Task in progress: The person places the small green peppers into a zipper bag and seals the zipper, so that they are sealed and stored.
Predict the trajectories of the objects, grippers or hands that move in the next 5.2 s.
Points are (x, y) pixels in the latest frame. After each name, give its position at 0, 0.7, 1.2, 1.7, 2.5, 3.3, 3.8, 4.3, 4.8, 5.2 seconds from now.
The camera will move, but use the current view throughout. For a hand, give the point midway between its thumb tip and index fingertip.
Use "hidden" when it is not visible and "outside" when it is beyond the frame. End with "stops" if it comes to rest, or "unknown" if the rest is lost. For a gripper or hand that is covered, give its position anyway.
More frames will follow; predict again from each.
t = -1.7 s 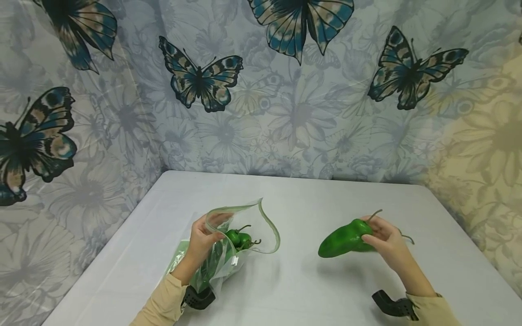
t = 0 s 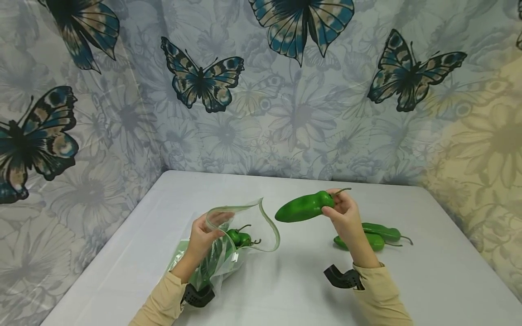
plump green pepper: (305, 207) (288, 211) (270, 220) (254, 226) (245, 232) (239, 236) (234, 239) (230, 242) (225, 245) (223, 246)
right hand: (331, 201) (311, 206) (291, 215) (277, 222) (266, 227) (259, 229) (256, 232) (255, 229) (249, 235) (254, 233)

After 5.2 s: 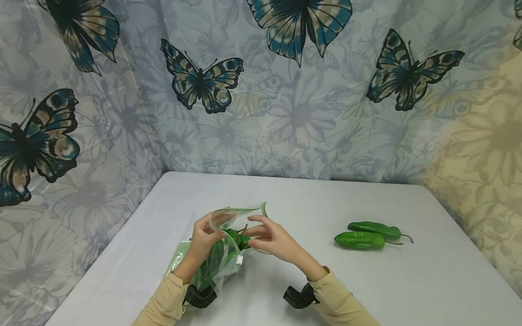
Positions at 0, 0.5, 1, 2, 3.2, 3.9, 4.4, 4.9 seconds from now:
right hand: (255, 232) (280, 231) (299, 226) (336, 220) (372, 216) (382, 227) (381, 233) (386, 235)

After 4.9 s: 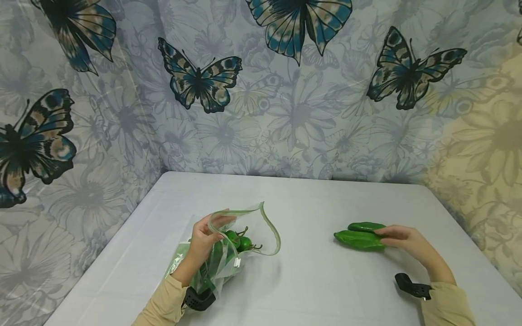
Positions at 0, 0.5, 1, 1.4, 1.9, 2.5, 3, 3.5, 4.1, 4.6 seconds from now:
bright green tapered pepper: (360, 240) (359, 242) (357, 241) (359, 239) (358, 235) (358, 230) (360, 228) (354, 220) (360, 219) (358, 218)
right hand: (387, 236) (387, 239) (387, 245) (387, 245) (389, 236) (388, 229) (387, 222) (383, 217) stops

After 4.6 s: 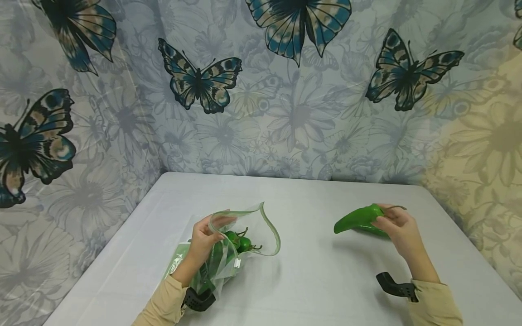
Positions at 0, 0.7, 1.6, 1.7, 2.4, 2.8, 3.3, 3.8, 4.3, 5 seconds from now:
bright green tapered pepper: (359, 217) (349, 217) (333, 214) (327, 213) (291, 208) (282, 211) (263, 216) (256, 220) (249, 223) (240, 222)
right hand: (384, 214) (374, 216) (362, 211) (356, 209) (319, 206) (306, 209) (287, 214) (278, 218) (270, 222) (260, 223)

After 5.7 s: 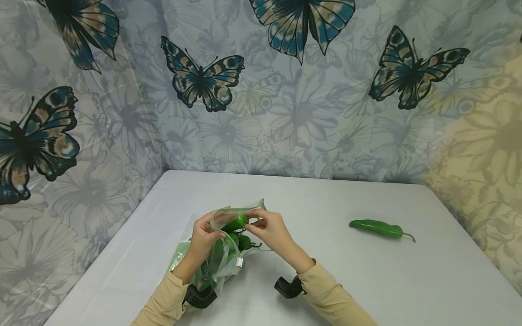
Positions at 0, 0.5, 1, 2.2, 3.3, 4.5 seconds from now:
right hand: (251, 222) (246, 223) (250, 226) (340, 212) (407, 218) (402, 227)

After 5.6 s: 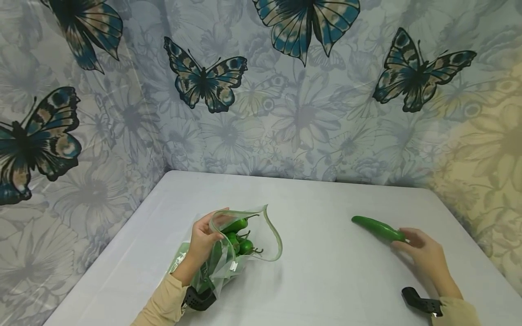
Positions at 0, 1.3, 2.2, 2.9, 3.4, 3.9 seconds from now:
slender dark green pepper: (378, 228) (377, 228) (374, 224) (373, 222) (363, 224) (342, 224)
right hand: (405, 236) (402, 227) (403, 223) (406, 221) (396, 219) (374, 216)

